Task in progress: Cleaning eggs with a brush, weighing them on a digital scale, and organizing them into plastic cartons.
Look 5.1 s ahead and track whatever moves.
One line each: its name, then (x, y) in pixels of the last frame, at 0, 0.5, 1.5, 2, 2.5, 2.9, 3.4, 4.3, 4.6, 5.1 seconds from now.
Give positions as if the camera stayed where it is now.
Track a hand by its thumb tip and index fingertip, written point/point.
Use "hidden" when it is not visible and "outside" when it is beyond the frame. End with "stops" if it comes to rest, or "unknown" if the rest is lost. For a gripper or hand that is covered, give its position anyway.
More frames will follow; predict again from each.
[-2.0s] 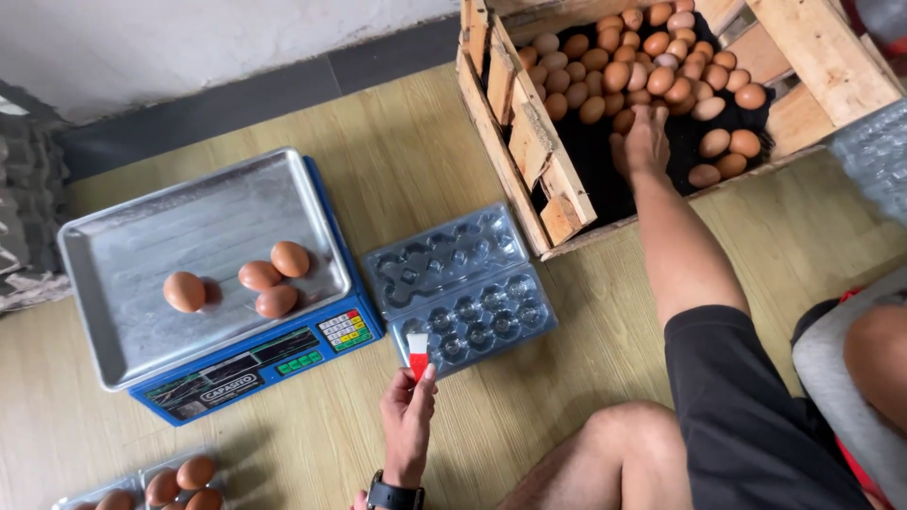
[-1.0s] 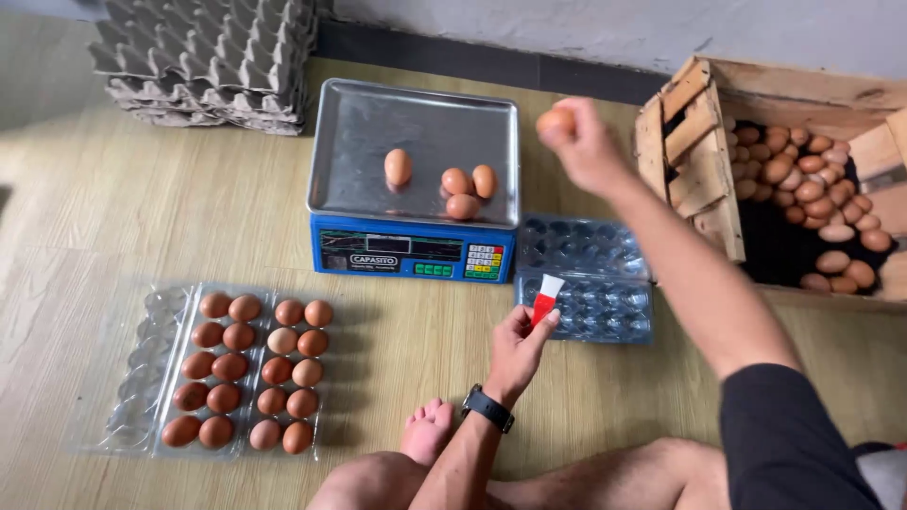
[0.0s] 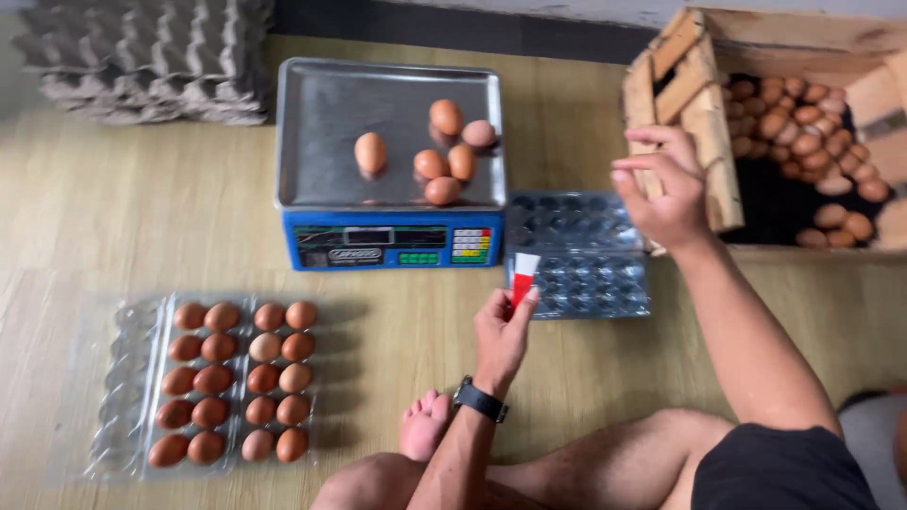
reddish brown egg: hidden hidden hidden hidden (823, 52) (470, 85) (453, 96) (424, 111) stops
right hand: (624, 164)/(622, 163) (798, 213)/(801, 208) (707, 140)/(717, 118) (758, 144)/(743, 158) (833, 15)/(803, 39) (456, 83)/(478, 85) (434, 93)/(460, 97) unknown

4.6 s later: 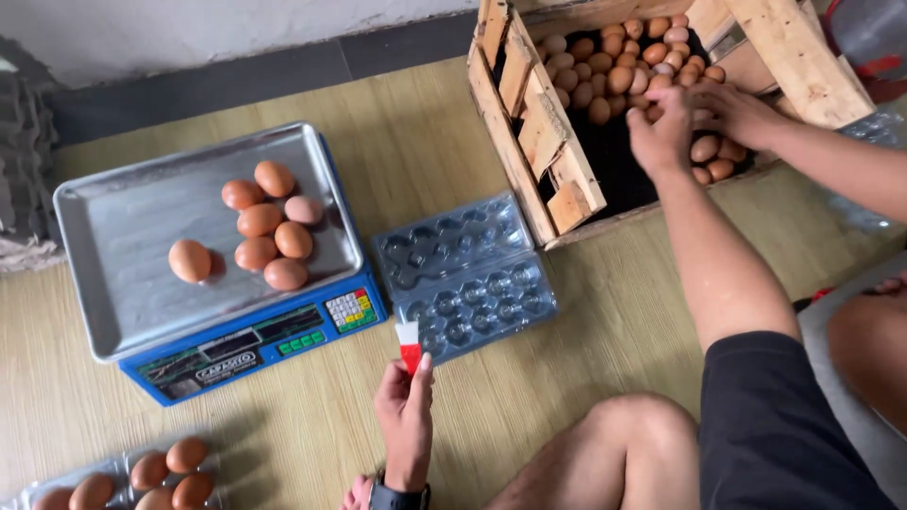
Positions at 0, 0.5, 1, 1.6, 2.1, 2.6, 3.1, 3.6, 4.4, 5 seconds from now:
red brush with white bristles: (411, 354) (426, 347) (425, 339) (415, 352) (418, 384) (423, 372) (427, 361) outside outside outside
left hand: (425, 359)/(424, 377) (440, 354)/(440, 368) (439, 345)/(436, 366) (426, 364)/(422, 384) (426, 380)/(423, 402) (420, 393)/(425, 407) (435, 383)/(440, 382) outside/(522, 504) outside outside
right hand: (633, 105)/(646, 92) (570, 106)/(585, 81) (606, 123)/(613, 115) (273, 176)/(290, 145) (205, 255)/(208, 226) (199, 275)/(189, 235) (487, 447)/(488, 444) outside outside outside

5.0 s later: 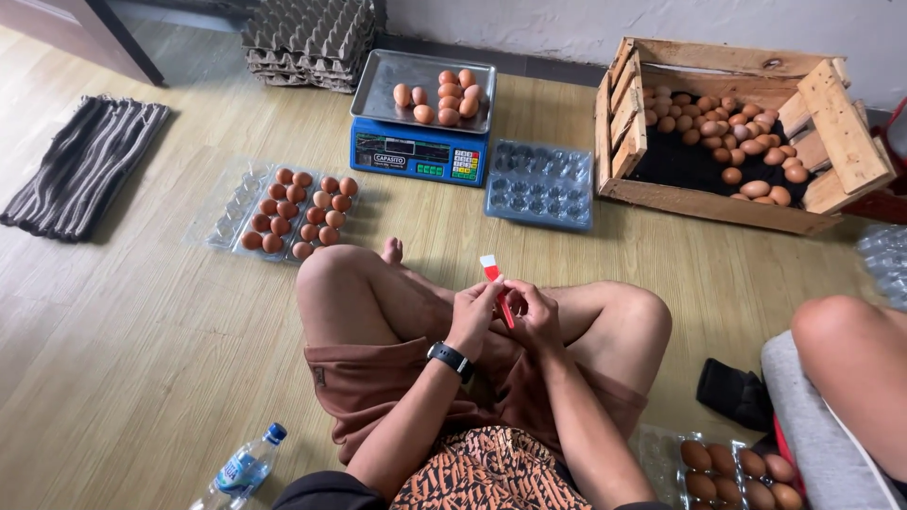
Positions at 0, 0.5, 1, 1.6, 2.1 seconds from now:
red brush with white bristles: (497, 288) (495, 287) (506, 296) (509, 292) (528, 287)
left hand: (508, 276)/(515, 288) (503, 282)/(508, 301) (519, 286)/(520, 304) (519, 283)/(523, 304) (536, 281)/(537, 310)
right hand: (496, 298)/(505, 281) (497, 300)/(502, 285) (508, 303)/(517, 289) (518, 297)/(520, 287) (534, 293)/(535, 283)

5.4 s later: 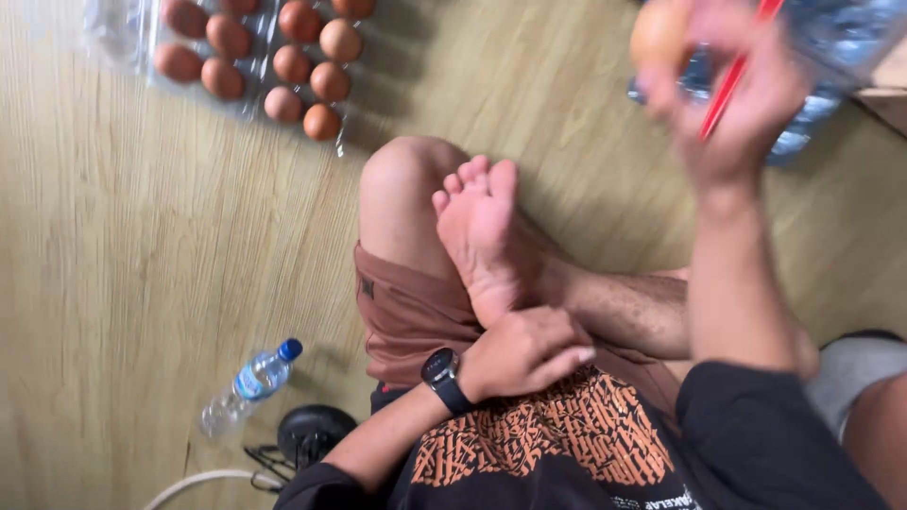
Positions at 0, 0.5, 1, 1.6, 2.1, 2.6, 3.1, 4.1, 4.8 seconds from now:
red brush with white bristles: hidden (803, 237) (803, 249) (763, 232) stops
light brown egg: hidden (750, 254) (713, 191) (722, 202) (732, 215) (728, 213) (739, 220) (728, 219) (733, 211)
left hand: (586, 350)/(580, 345) (719, 223)/(713, 190) (700, 172)/(693, 148) (703, 189)/(691, 166) (711, 201)/(707, 163) (706, 199)/(701, 166) (715, 212)/(712, 170) (698, 198)/(713, 162) (700, 197)/(714, 162)

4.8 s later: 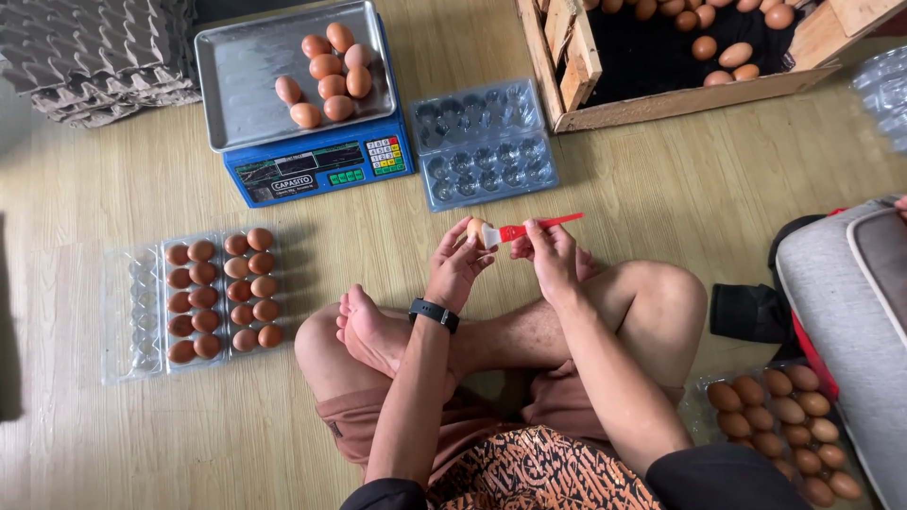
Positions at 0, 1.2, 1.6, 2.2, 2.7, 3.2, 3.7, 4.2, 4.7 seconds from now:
red brush with white bristles: (527, 228) (529, 228) (525, 233) (535, 242) (536, 235) (544, 234) (559, 223) (552, 219) (553, 215)
light brown egg: (478, 231) (488, 236) (480, 236) (479, 245) (480, 237) (494, 241) (508, 241) (496, 227) (495, 223)
left hand: (473, 237)/(470, 218) (482, 243)/(481, 222) (480, 242)/(476, 224) (473, 247)/(471, 230) (476, 243)/(470, 220) (494, 251)/(485, 223) (510, 255)/(504, 223) (495, 234)/(489, 207) (487, 230)/(482, 206)
right hand: (531, 218)/(526, 221) (534, 218)/(530, 221) (531, 223)/(527, 227) (535, 238)/(542, 233) (541, 227)/(546, 226) (547, 227)/(552, 225) (559, 219)/(563, 214) (553, 210)/(557, 209) (554, 210)/(557, 208)

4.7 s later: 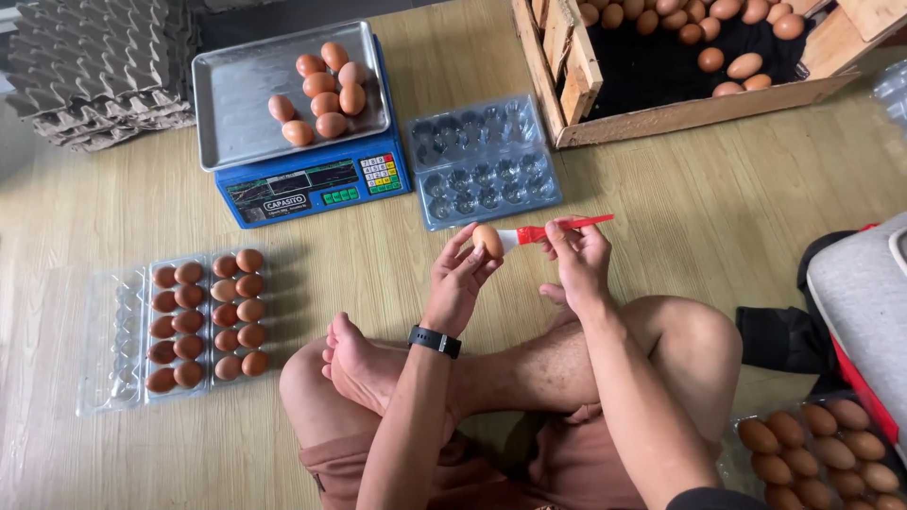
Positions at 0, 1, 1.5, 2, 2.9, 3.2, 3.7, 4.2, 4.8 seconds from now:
left hand: (479, 248)/(474, 223) (486, 249)/(480, 225) (492, 254)/(485, 228) (475, 246)/(468, 221) (488, 248)/(473, 225) (490, 249)/(474, 225) (504, 263)/(488, 231) (480, 247)/(473, 221) (482, 248)/(468, 220)

